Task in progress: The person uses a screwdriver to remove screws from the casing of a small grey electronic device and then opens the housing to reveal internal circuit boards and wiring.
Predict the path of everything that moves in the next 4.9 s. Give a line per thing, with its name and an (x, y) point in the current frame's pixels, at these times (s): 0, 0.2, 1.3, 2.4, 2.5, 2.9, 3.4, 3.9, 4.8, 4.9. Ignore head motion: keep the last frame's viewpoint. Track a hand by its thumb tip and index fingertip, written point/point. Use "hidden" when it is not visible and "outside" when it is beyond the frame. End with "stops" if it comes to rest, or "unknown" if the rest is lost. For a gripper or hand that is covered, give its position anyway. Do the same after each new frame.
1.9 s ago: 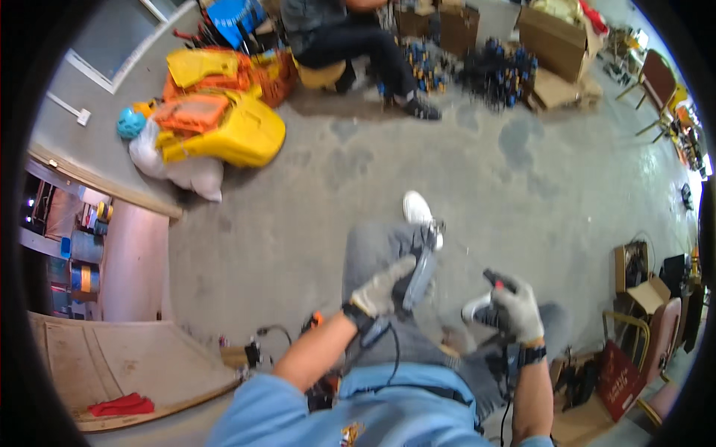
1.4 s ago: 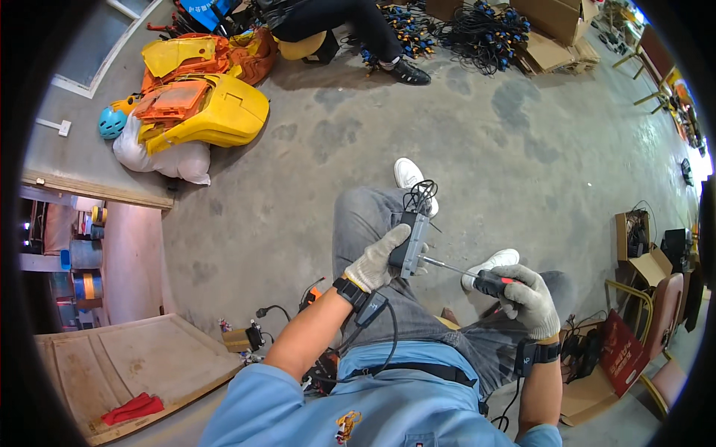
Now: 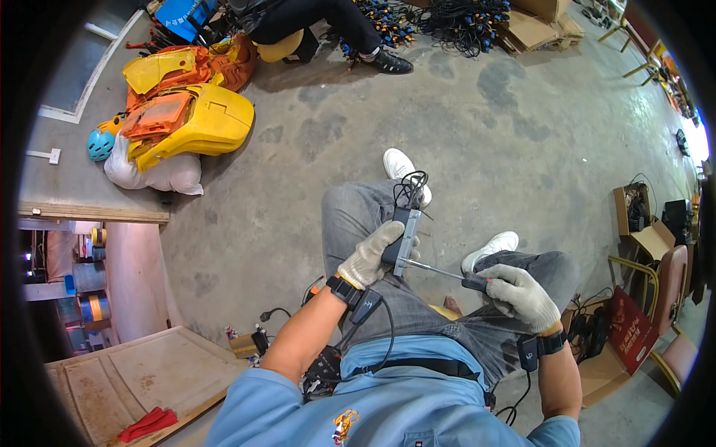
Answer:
screwdriver with black and red handle: (467, 280) (464, 288) (464, 270) stops
right hand: (491, 285)/(479, 284) (488, 293)/(476, 288) (493, 281)/(488, 268) (506, 266)/(498, 256) (502, 270)/(497, 255) (510, 257)/(498, 252) (508, 258)/(493, 257) (504, 257)/(495, 254) (504, 258)/(491, 269) (504, 258)/(492, 264)

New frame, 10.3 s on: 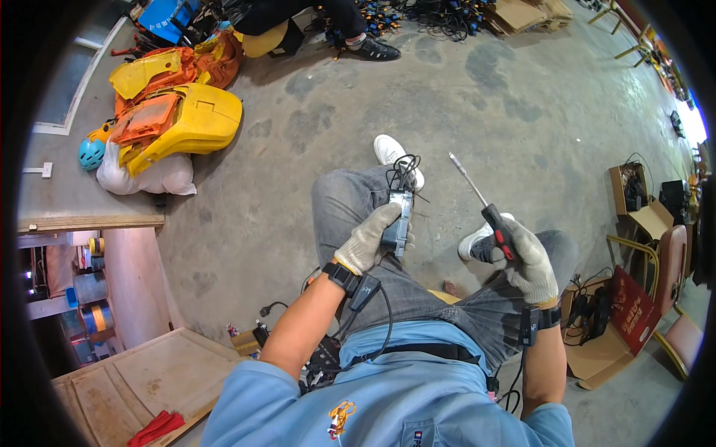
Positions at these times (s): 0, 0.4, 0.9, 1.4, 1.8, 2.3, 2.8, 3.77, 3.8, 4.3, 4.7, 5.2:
small dark electronic device with cables: (395, 222) (409, 217) (423, 212) (421, 215) (423, 218) (415, 217) (412, 220) (384, 214) (383, 215) (385, 214) (384, 216) (391, 216)
grey device cover plate: (404, 225) (420, 220) (437, 214) (434, 217) (436, 218) (452, 216) (469, 210) (478, 208) (477, 208) (477, 213) (482, 210) (500, 205)
screwdriver with black and red handle: (488, 208) (483, 210) (499, 215) (493, 223) (442, 223) (468, 211) (509, 219) (511, 227) (511, 226) (511, 230) (514, 231) (521, 217)
left hand: (392, 206)/(407, 215) (412, 202)/(416, 208) (440, 197)/(427, 202) (421, 197)/(435, 207) (419, 194)/(437, 201) (412, 195)/(430, 197) (393, 197)/(424, 201) (373, 207)/(403, 196) (372, 205)/(402, 195) (369, 193)/(404, 192) (372, 198)/(403, 195) (381, 202)/(406, 196)
right hand: (521, 232)/(497, 223) (470, 231)/(464, 229) (483, 221)/(479, 229) (472, 229)/(471, 234) (430, 257)/(448, 205) (454, 243)/(467, 210) (492, 225)/(494, 216) (500, 224)/(498, 219) (499, 224)/(497, 220) (499, 227)/(496, 223) (502, 225)/(500, 223) (506, 217)/(504, 212)

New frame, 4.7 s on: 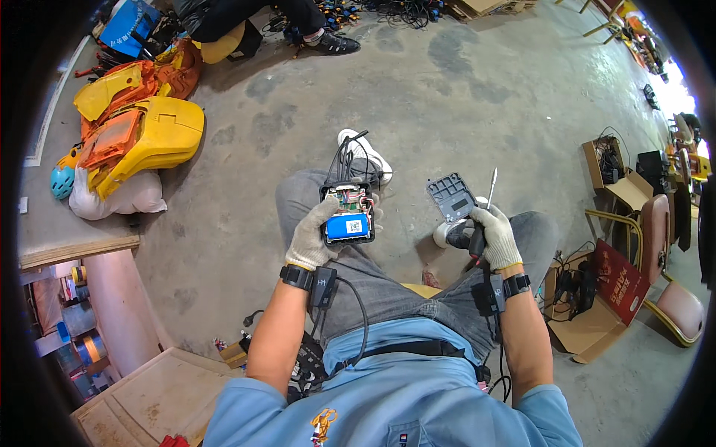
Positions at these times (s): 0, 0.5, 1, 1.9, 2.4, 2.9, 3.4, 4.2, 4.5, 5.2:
small dark electronic device with cables: (348, 213) (355, 213) (346, 221) (357, 218) (357, 214) (360, 216) (350, 225) (351, 228) (364, 217) (361, 218)
grey device cover plate: (451, 197) (471, 190) (426, 208) (425, 197) stops
screwdriver with black and red handle: (487, 215) (493, 199) (445, 219) (456, 192) (391, 203) (396, 206) (376, 203) (375, 207) (415, 204) (416, 221)
left hand: (332, 197)/(365, 190) (342, 200)/(369, 190) (337, 218)/(356, 203) (351, 216)/(365, 195) (357, 215)/(368, 194) (362, 222)/(369, 198) (356, 230)/(363, 207) (359, 234)/(365, 209) (368, 218)/(375, 200) (352, 211)/(370, 202)
right hand: (474, 209)/(472, 207) (478, 201)/(476, 196) (434, 216)/(435, 219) (448, 177)/(442, 191) (381, 214)/(379, 196) (374, 214)/(388, 216) (358, 215)/(373, 215) (361, 220)/(371, 222) (393, 208)/(394, 211) (397, 218)/(391, 214)

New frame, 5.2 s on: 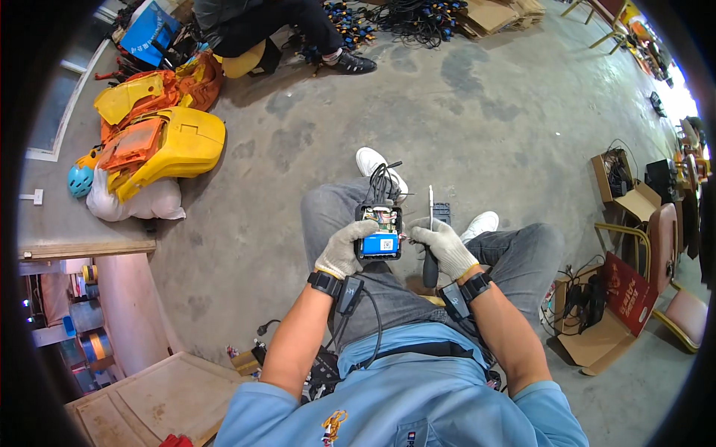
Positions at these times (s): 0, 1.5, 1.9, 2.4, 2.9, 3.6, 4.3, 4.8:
screwdriver with black and red handle: (431, 236) (397, 219) (388, 222) (374, 219) (376, 216) (379, 223) (386, 223) (379, 224)
left hand: (371, 224)/(388, 217) (388, 245)/(396, 226) (393, 244)/(402, 234) (377, 230)/(387, 227) (373, 228)/(378, 220) (378, 232)/(382, 225) (382, 263)/(382, 223) (374, 259)/(375, 222)
right hand: (413, 232)/(407, 229) (382, 229)/(392, 221) (387, 229)/(392, 220) (378, 229)/(381, 218) (383, 224)/(381, 216) (384, 231)/(384, 224) (389, 233)/(391, 224) (384, 234)/(384, 224)

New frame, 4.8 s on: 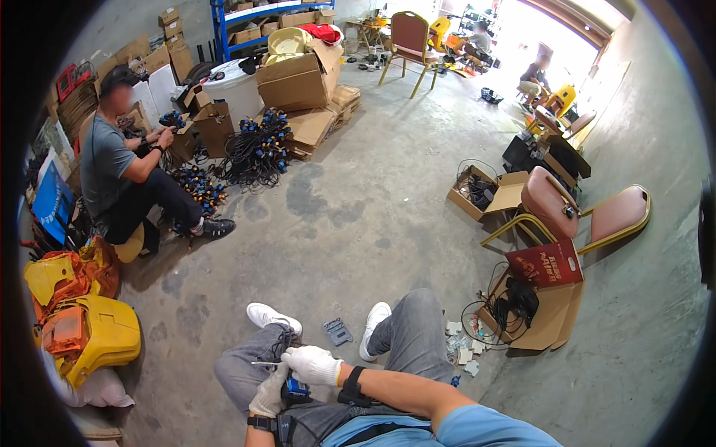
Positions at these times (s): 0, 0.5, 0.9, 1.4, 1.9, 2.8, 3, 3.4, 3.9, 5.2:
screwdriver with black and red handle: (286, 364) (290, 369) (307, 358) (314, 351) (305, 353) (315, 348) (314, 348) (305, 349) (325, 332) (309, 344)
left hand: (302, 392)/(287, 363) (285, 367)/(298, 370) (297, 367)/(306, 361) (283, 361)/(300, 360) (265, 353)/(294, 354) (292, 372)/(298, 355) (292, 372)/(297, 354) (296, 375)/(300, 352) (284, 365)/(295, 356) (291, 369)/(291, 353)
right hand: (295, 371)/(291, 363) (297, 377)/(293, 367) (305, 367)/(308, 360) (298, 358)/(308, 357) (296, 364)/(290, 351) (302, 356)/(299, 350) (303, 356)/(297, 350) (295, 355)/(289, 346) (309, 338)/(310, 336) (302, 354)/(309, 347)

